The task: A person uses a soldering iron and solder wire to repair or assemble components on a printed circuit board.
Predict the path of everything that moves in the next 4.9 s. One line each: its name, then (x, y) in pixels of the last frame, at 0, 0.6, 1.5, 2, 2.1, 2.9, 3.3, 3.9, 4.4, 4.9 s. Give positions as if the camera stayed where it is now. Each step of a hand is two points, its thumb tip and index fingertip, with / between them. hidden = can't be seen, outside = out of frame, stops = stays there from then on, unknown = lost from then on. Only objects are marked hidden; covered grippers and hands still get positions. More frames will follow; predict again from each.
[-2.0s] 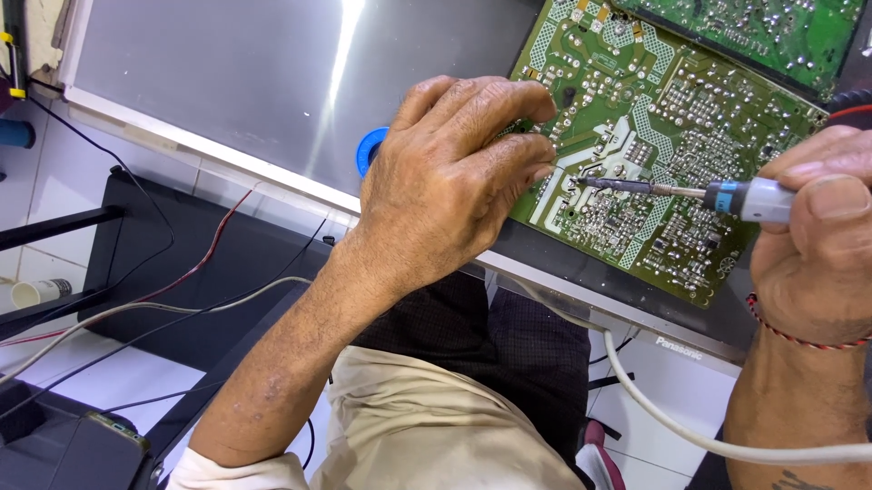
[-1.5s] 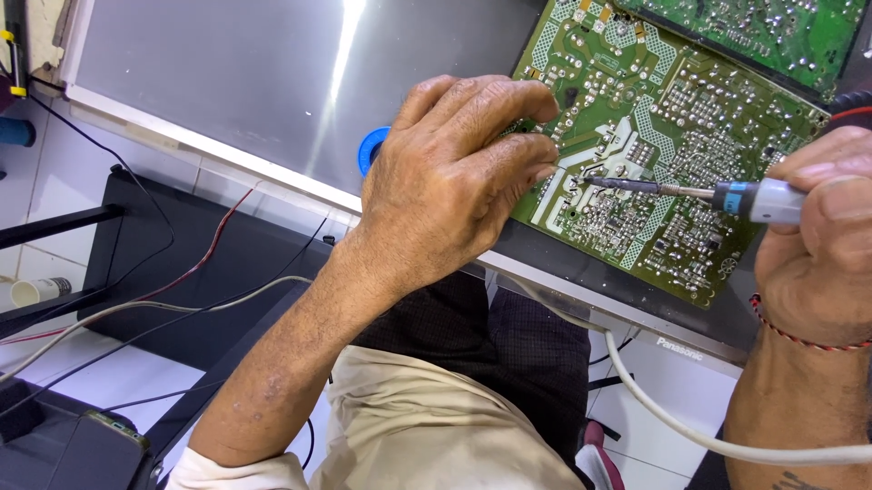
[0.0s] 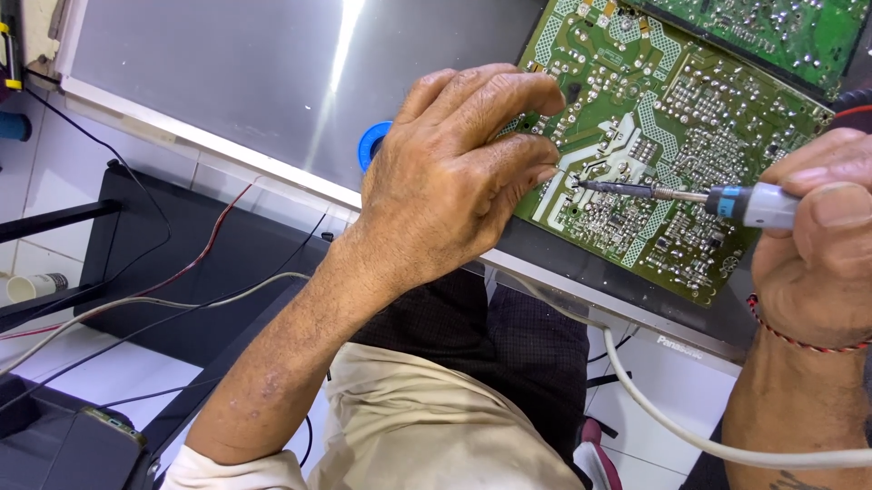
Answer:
soldering iron with grey and blue handle: (726, 201) (728, 201) (732, 202) (736, 203) (731, 202) (730, 204) (784, 204) (748, 207) (729, 210) (731, 208)
short piece of solder wire: (565, 174) (565, 175) (567, 177) (568, 177) (566, 177) (565, 178) (571, 169) (566, 192) stops
left hand: (554, 153)/(546, 161) (551, 153)/(546, 162) (560, 158)/(549, 161) (562, 159)/(551, 163) (561, 160)/(551, 162) (555, 156)/(554, 165) (554, 154)/(553, 156) (562, 179)/(558, 175) stops
right hand: (820, 200)/(800, 209) (820, 199)/(797, 208) (824, 200)/(805, 205) (827, 202)/(811, 212) (829, 201)/(809, 211) (825, 199)/(804, 217) (848, 200)/(826, 209) (844, 203)/(821, 199) (828, 202)/(812, 215) (827, 199)/(809, 215)

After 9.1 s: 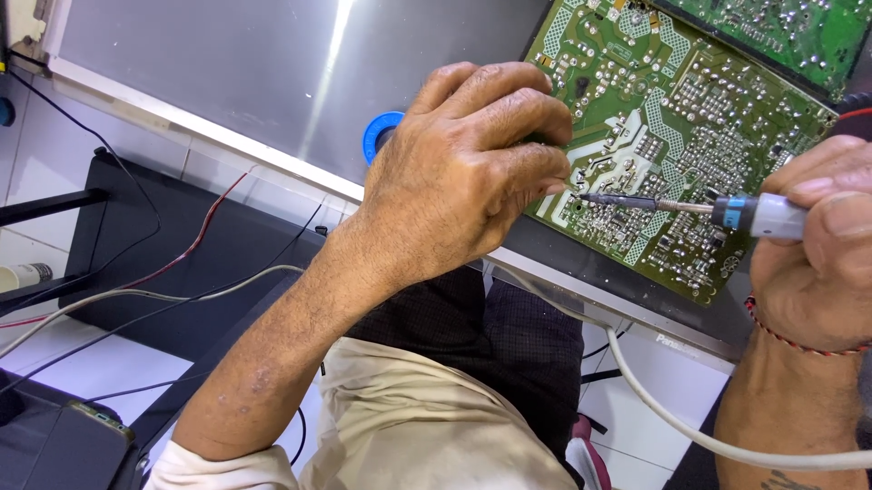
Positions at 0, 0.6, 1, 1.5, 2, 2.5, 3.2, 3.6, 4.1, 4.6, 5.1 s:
soldering iron with grey and blue handle: (732, 212) (739, 212) (742, 214) (731, 216) (732, 216) (736, 216) (732, 215) (732, 217) (735, 215) (734, 215) (750, 219)
right hand: (828, 208)/(811, 218) (829, 206)/(814, 217) (836, 208)/(815, 218) (823, 213)/(805, 222) (827, 210)/(811, 213) (824, 209)/(815, 209) (824, 217)/(807, 228) (824, 210)/(812, 214) (827, 213)/(809, 219) (827, 212)/(812, 221) (847, 216)/(815, 206)

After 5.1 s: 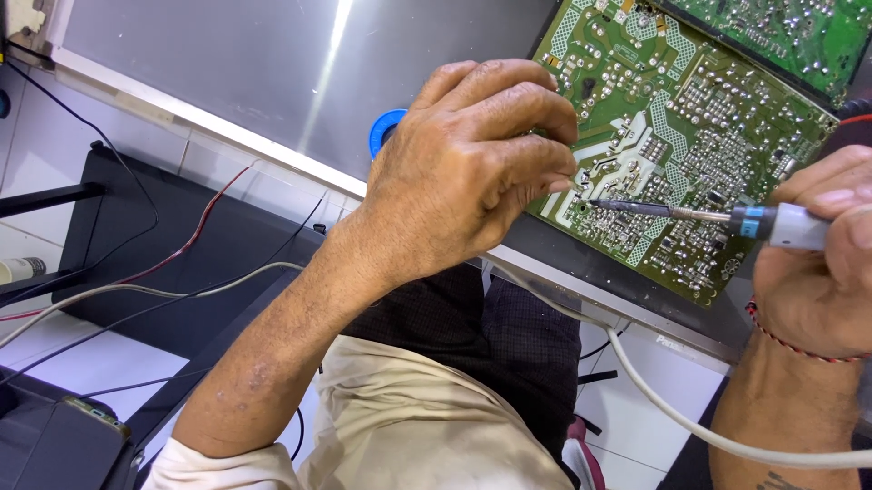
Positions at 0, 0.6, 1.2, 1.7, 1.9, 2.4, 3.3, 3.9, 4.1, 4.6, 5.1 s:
soldering iron with grey and blue handle: (751, 222) (735, 222) (732, 227) (733, 226) (735, 226) (733, 226) (738, 225) (814, 218) (805, 215) (815, 201) (799, 206)
short piece of solder wire: (579, 191) (574, 195) (575, 196) (575, 198) (575, 197) (574, 197) (576, 196) (589, 122) (568, 95) (570, 82) (634, 143)
left hand: (574, 169)/(573, 173) (568, 168)/(563, 183) (573, 170)/(564, 185) (573, 167)/(563, 187) (571, 166)/(563, 189) (572, 167)/(564, 191) (573, 169)/(569, 181) (558, 134)/(562, 120) (530, 95)/(517, 116) (540, 79)/(537, 90) (620, 138)/(612, 129)
right hand: (847, 220)/(815, 210) (821, 220)/(813, 226) (817, 228)/(808, 226) (818, 226)/(807, 229) (818, 226)/(810, 221) (818, 223)/(811, 223) (823, 224)/(816, 219) outside/(846, 242) outside/(857, 209) outside outside

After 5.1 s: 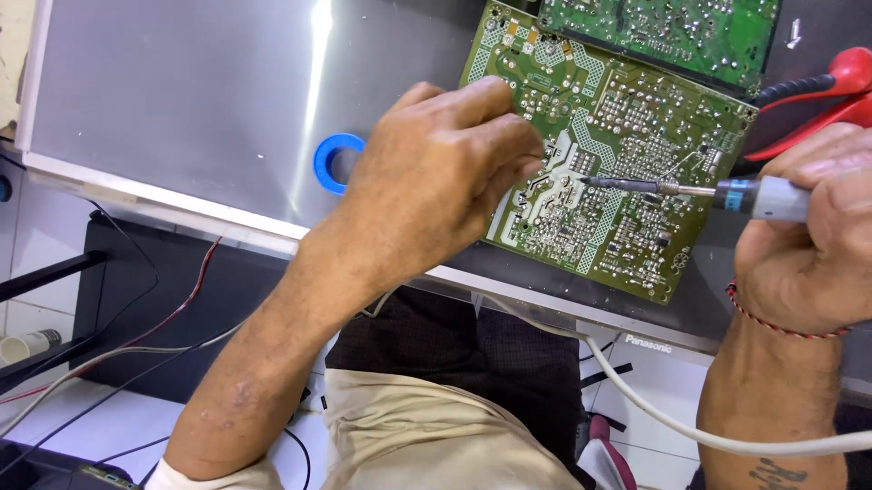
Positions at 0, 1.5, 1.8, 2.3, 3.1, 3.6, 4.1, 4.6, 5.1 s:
soldering iron with grey and blue handle: (734, 195) (708, 195) (704, 194) (707, 195) (703, 193) (704, 194) (706, 196) (726, 198) (712, 199)
short piece of solder wire: (550, 166) (559, 174) (560, 175) (564, 173) (562, 177) (563, 178) (565, 179) (569, 176) (492, 143)
left hand: (536, 164)/(529, 156) (555, 156)/(544, 169) (558, 159)/(545, 172) (563, 162)/(553, 162) (566, 164)/(554, 166) (565, 165)/(554, 166) (565, 161)/(553, 169) (561, 160)/(557, 159) (472, 147)/(462, 138)
right hand: (824, 190)/(809, 191) (793, 177)/(783, 184) (794, 175)/(784, 182) (794, 176)/(785, 183) (790, 175)/(778, 182) (800, 172)/(779, 181) (799, 174)/(783, 184) (816, 185)/(801, 192) (812, 189)/(788, 190)

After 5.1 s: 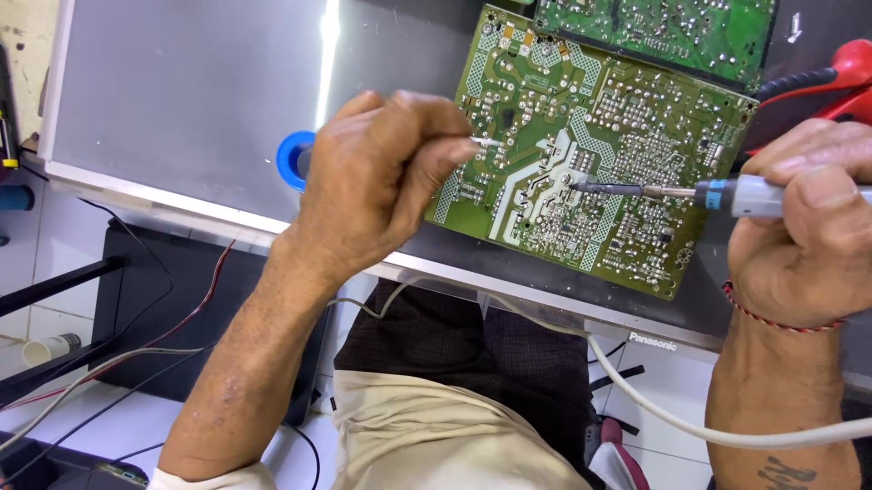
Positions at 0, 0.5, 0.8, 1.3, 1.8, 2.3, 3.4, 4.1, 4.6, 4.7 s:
soldering iron with grey and blue handle: (713, 195) (746, 174) outside (775, 126) (739, 118) (753, 80) (720, 94) stops
short piece of solder wire: (488, 143) (506, 91) (529, 45) (577, 82) (547, 69) (545, 65) (565, 80) stops
left hand: (468, 147)/(459, 139) (488, 87)/(485, 86) (492, 53)/(484, 67) (561, 76)/(554, 62) (526, 64)/(501, 81) (529, 62)/(504, 78) (550, 73)/(544, 67) stops
right hand: (812, 182)/(789, 183) (850, 161)/(823, 167) outside outside/(839, 115) (834, 99)/(806, 76) (844, 48)/(823, 58) (815, 58)/(801, 75) (820, 55)/(800, 70) stops

